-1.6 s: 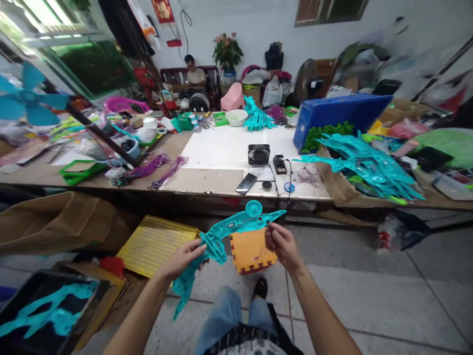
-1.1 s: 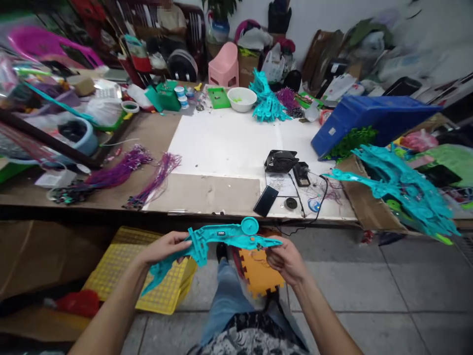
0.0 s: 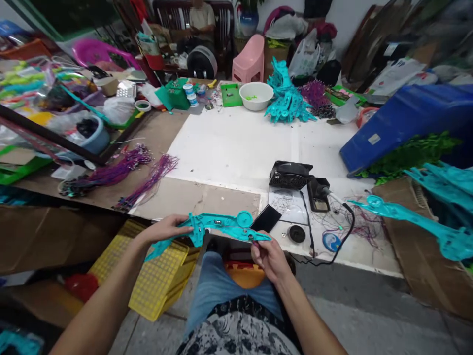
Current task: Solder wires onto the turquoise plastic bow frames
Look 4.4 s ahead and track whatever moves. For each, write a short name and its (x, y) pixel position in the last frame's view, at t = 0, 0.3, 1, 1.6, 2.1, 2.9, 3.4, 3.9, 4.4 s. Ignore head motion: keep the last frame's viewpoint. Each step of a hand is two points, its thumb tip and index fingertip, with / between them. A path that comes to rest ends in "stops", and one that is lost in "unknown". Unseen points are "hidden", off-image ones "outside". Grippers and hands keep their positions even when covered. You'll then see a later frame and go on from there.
turquoise plastic bow frame: (200, 227) (194, 211) (194, 207) (193, 210) (190, 212) (185, 214) stops
thin purple wire: (253, 247) (239, 231) (226, 233) hidden hidden hidden hidden hidden hidden
left hand: (193, 233)/(194, 234) (191, 213)/(188, 213) (197, 211)/(197, 208) (229, 225)/(227, 227) (225, 228)/(225, 229) (219, 233)/(218, 232) (211, 231)/(213, 234) (213, 233)/(213, 232) (209, 231)/(210, 233)
right hand: (257, 240)/(257, 244) (240, 227)/(242, 230) (223, 236)/(225, 233) (236, 227)/(235, 222) (232, 229)/(231, 228) (226, 233)/(224, 231) stops

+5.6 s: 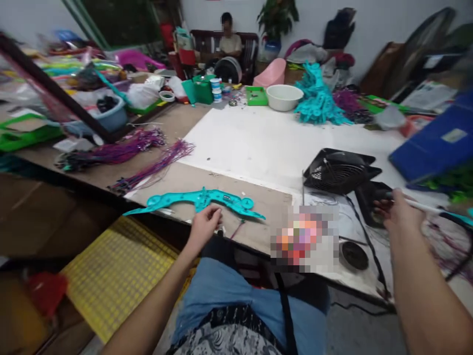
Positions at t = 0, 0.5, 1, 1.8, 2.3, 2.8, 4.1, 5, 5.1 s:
turquoise plastic bow frame: (202, 198) (200, 200) (201, 200) (202, 200) (202, 201) (203, 200) (208, 199) (213, 197) (215, 198)
white-handled soldering iron: (414, 204) hidden hidden (241, 217) (231, 214) (230, 213) (252, 208) (245, 231) (248, 233)
thin purple wire: (237, 230) (237, 230) (237, 230) (237, 230) (237, 230) (237, 230) (237, 230) (233, 226) (227, 219)
left hand: (224, 209)/(223, 212) (230, 202)/(226, 205) (221, 203)/(222, 203) (226, 202)/(226, 195) (226, 202)/(228, 196) (226, 202)/(227, 196) (221, 206)/(229, 195) (234, 224)/(238, 227) (229, 219)/(233, 221)

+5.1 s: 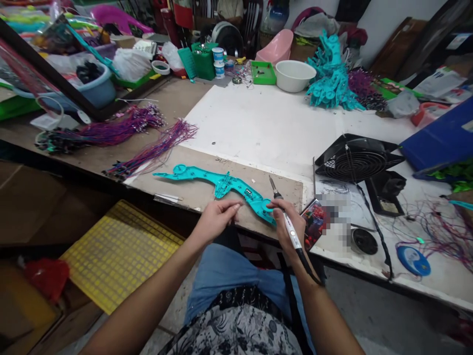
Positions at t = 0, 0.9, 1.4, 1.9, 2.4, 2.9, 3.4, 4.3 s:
white-handled soldering iron: (288, 224) (406, 241) (396, 231) (375, 245) (292, 227) (290, 226) (292, 227) outside
thin purple wire: (238, 206) (239, 204) (240, 205) (238, 205) (245, 197) stops
left hand: (243, 206)/(245, 208) (244, 194)/(237, 198) (245, 198)/(240, 201) (242, 193)/(241, 195) (246, 195)/(246, 197) (246, 196)/(247, 198) (246, 196)/(247, 198) (247, 196)/(243, 195)
right hand: (273, 209)/(270, 202) (392, 217)/(384, 217) (374, 209)/(368, 208) (350, 218)/(347, 212) (273, 210)/(269, 208) (268, 209)/(264, 206) (270, 208)/(265, 206) (469, 206)/(460, 211)

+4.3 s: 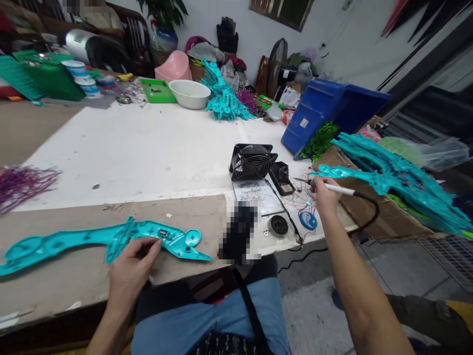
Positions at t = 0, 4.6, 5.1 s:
turquoise plastic bow frame: (124, 237) (189, 341) outside
white-handled soldering iron: (330, 187) (306, 178) (306, 178)
right hand: (315, 176)/(314, 180) outside/(185, 327) outside

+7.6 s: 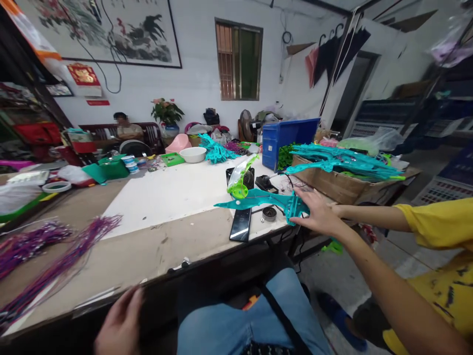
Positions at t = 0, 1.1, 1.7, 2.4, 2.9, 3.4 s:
turquoise bow frame with green limbs: (291, 205) (246, 243) (241, 254) (227, 257) (209, 259) (202, 259)
left hand: (153, 275)/(149, 272) (182, 250)/(184, 242) (180, 262)/(182, 255) (173, 268)/(176, 264) (154, 278)/(157, 273) (148, 279)/(150, 276)
right hand: (291, 218)/(293, 188) (302, 259)/(293, 241) (296, 276)/(287, 271) (286, 270)/(286, 264) (270, 266)/(271, 262) (265, 263)/(264, 259)

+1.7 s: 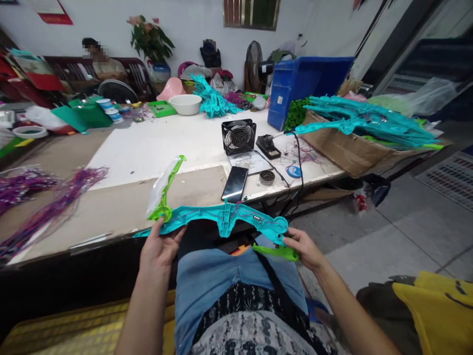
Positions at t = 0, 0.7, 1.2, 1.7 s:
turquoise bow frame with green limbs: (226, 217) (220, 219) (202, 220) (196, 220)
left hand: (166, 219)/(167, 212) (159, 223)/(162, 219) (141, 230)/(144, 226) (135, 231)/(137, 228)
right hand: (282, 239)/(274, 234) (274, 232)/(274, 226) (258, 228)/(259, 224) (253, 225)/(253, 221)

